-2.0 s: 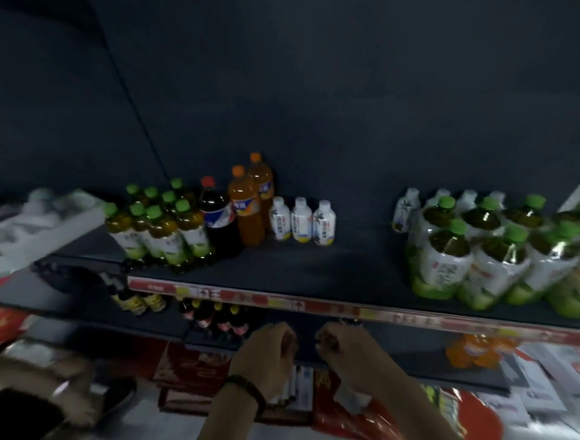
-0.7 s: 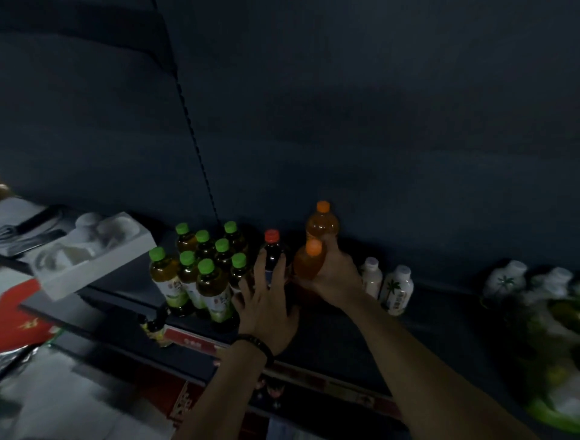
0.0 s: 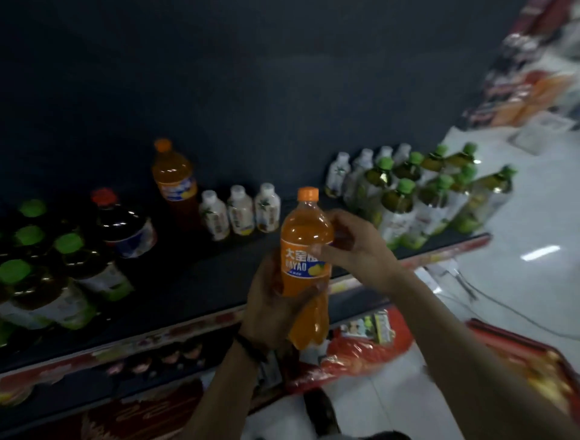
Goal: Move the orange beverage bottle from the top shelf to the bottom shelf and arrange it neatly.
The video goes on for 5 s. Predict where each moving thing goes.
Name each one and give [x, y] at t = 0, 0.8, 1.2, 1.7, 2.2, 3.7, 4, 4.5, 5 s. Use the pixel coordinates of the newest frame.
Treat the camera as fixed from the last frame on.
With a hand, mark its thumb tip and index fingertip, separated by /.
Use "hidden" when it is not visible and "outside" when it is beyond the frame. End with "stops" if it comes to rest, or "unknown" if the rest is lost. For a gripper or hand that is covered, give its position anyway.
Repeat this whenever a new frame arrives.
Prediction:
orange soda bottle: [306, 268] [416, 311] [379, 279] [372, 269] [390, 278] stops
orange soda bottle: [177, 186] hidden hidden hidden hidden [171, 179] [165, 179] [174, 147] [376, 293]
left hand: [316, 291]/[297, 252] [432, 329]/[414, 311] [393, 293]/[377, 283] [378, 289]/[360, 275] [411, 337]/[405, 334] [176, 236]/[144, 180] [173, 240]/[133, 196] [196, 222]/[116, 170] [395, 336]/[373, 284]
right hand: [311, 246]/[316, 228] [439, 320]/[424, 309] [401, 302]/[395, 283] [398, 311]/[394, 298] [428, 327]/[416, 323] [159, 185]/[177, 149] [152, 196]/[169, 157] [160, 156]/[171, 90] [371, 313]/[383, 254]

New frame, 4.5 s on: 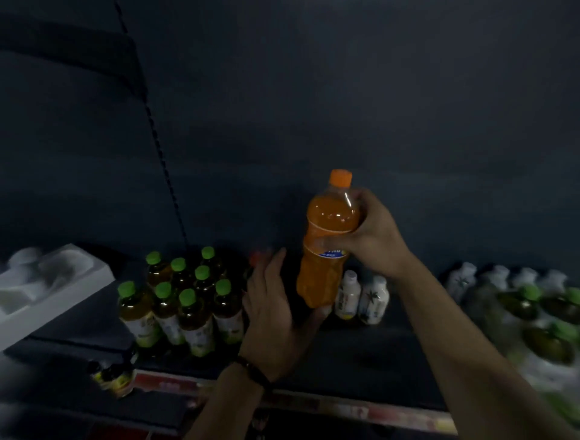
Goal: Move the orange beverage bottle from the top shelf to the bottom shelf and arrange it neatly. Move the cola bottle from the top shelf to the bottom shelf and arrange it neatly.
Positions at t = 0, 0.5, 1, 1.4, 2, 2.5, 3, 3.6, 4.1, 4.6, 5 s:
orange soda bottle: [327, 240] outside outside outside outside outside stops
cola bottle with red cap: [255, 271] [255, 271] [255, 271] [255, 271] [255, 271] [255, 271] [255, 271] [255, 271] [269, 299] [377, 416] outside
left hand: [328, 306]/[283, 249] outside outside outside outside outside outside/[379, 439] [273, 398]/[264, 357] [267, 404]/[270, 365] outside/[365, 424] outside
right hand: [318, 247]/[337, 200] outside/[538, 419] outside outside outside outside outside [253, 325]/[280, 289] [247, 318]/[270, 283] outside/[382, 388] outside

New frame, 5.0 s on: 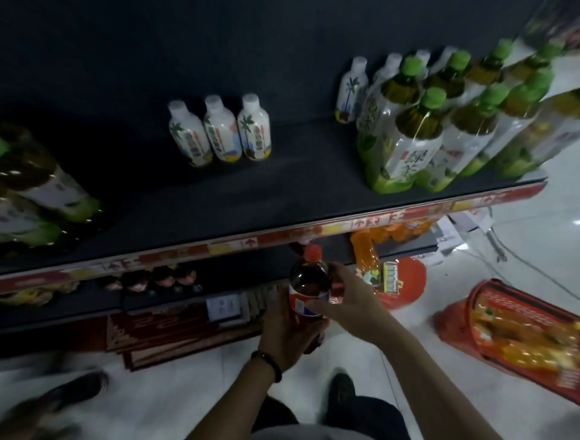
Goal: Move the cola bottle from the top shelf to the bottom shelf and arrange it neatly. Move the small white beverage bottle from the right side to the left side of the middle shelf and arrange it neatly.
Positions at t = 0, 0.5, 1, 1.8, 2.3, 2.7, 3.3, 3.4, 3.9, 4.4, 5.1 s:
cola bottle with red cap: [309, 292] [286, 257] [283, 244] hidden hidden hidden hidden hidden hidden hidden hidden
small white coconut drink bottle: [352, 90] [352, 90] [352, 90] [352, 90] [352, 90] [353, 87] [342, 98] [337, 83] [227, 58] [186, 172] [195, 166]
small white coconut drink bottle: [384, 76] [384, 76] [384, 76] [384, 76] [384, 76] [381, 86] [374, 81] [373, 69] [298, 8] [222, 148] [217, 152]
left hand: [327, 320]/[306, 285] [300, 267]/[293, 258] [294, 254]/[280, 251] [286, 261]/[286, 239] [305, 140]/[305, 117] [360, 72]/[364, 53] [351, 59]/[352, 59] [343, 48]/[346, 45] outside [171, 148]/[164, 135] [197, 179]/[172, 155]
right hand: [306, 303]/[316, 267] [292, 275]/[293, 254] [289, 274]/[289, 263] [310, 264]/[299, 257] [348, 75]/[348, 83] [395, 57]/[395, 51] [390, 63]/[378, 61] [391, 37]/[379, 32] outside [222, 132]/[223, 121] [222, 177]/[231, 147]

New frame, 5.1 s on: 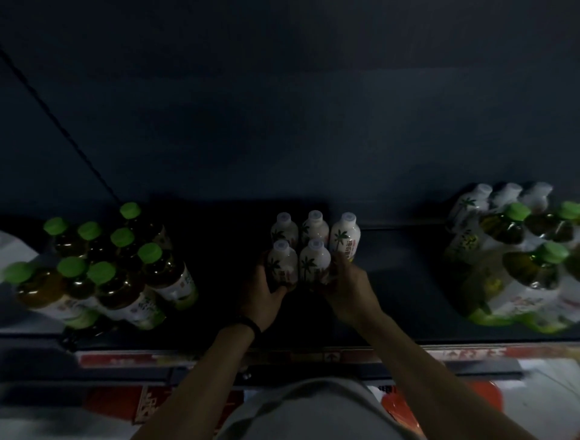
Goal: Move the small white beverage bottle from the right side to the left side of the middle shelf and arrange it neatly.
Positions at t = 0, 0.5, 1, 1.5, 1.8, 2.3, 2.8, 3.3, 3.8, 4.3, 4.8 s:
small white coconut drink bottle: [469, 207] [469, 207] [469, 207] [488, 196] [482, 208] [472, 153] [366, 212] [301, 288] [287, 290] stops
small white coconut drink bottle: [505, 198] [505, 198] [505, 198] [512, 200] [508, 189] [500, 169] [399, 220] [347, 265] stops
left hand: [289, 283]/[268, 256] [293, 279]/[272, 251] [371, 203]/[375, 194] [503, 184]/[505, 181] [497, 199]/[489, 194] [479, 129]/[478, 121] [366, 180]/[363, 161] [298, 271]/[300, 251] [282, 276]/[276, 259] [282, 300]/[273, 271] [270, 295]/[271, 271]
right hand: [314, 286]/[325, 258] [312, 278]/[326, 257] [429, 209]/[428, 214] [523, 196]/[541, 192] [503, 218]/[514, 206] [518, 145]/[534, 139] [407, 199]/[424, 193] [346, 252]/[350, 243] [338, 280]/[344, 272] [293, 310]/[295, 292] [289, 313]/[296, 287]

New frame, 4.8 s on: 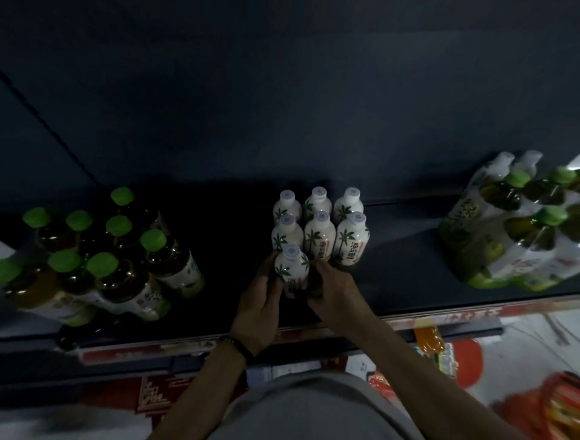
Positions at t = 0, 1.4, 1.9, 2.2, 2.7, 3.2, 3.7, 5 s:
small white coconut drink bottle: [494, 170] [501, 175] [505, 142] [485, 106] [400, 174] [351, 257] [332, 270] [336, 265]
small white coconut drink bottle: [526, 164] [533, 171] [555, 143] [564, 98] [469, 166] [396, 256] [367, 269] [365, 264]
left hand: [279, 275]/[278, 252] [516, 166]/[499, 161] [513, 130]/[502, 121] [511, 74]/[473, 76] [431, 140]/[376, 144] [373, 232]/[344, 229] [342, 256]/[317, 239] [330, 293]/[304, 263]
right hand: [300, 291]/[304, 265] [529, 163]/[523, 149] [547, 132]/[562, 125] [562, 82]/[573, 74] [473, 145]/[466, 135] [397, 248]/[407, 234] [369, 260]/[361, 249] [393, 279]/[406, 254]

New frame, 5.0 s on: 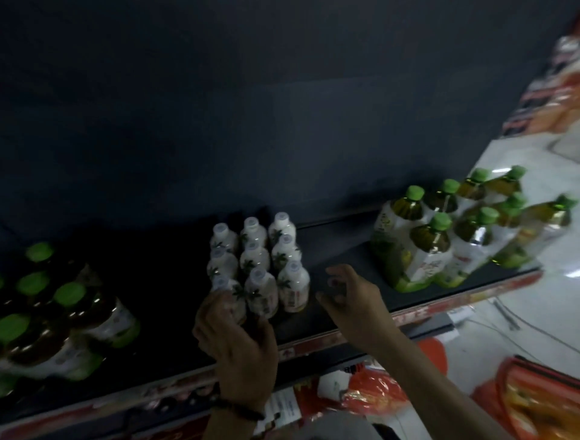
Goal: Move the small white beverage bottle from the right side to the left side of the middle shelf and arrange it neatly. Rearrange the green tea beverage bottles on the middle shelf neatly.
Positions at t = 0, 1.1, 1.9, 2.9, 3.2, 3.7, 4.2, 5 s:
large green tea bottle: [497, 231] [497, 231] [517, 234] [542, 231] stops
large green tea bottle: [470, 192] [470, 192] [470, 192] [470, 192] [495, 191] [551, 186] outside outside
left hand: [258, 320]/[228, 294] [557, 213]/[540, 187] [521, 223]/[544, 208] [511, 170]/[506, 149] [487, 184]/[477, 177] [494, 190]/[482, 181] [535, 175]/[515, 176] [530, 185]/[503, 187]
right hand: [318, 297]/[328, 271] outside [544, 225]/[539, 188] [560, 214]/[546, 184] [552, 196]/[538, 184] [552, 206]/[543, 190] stops

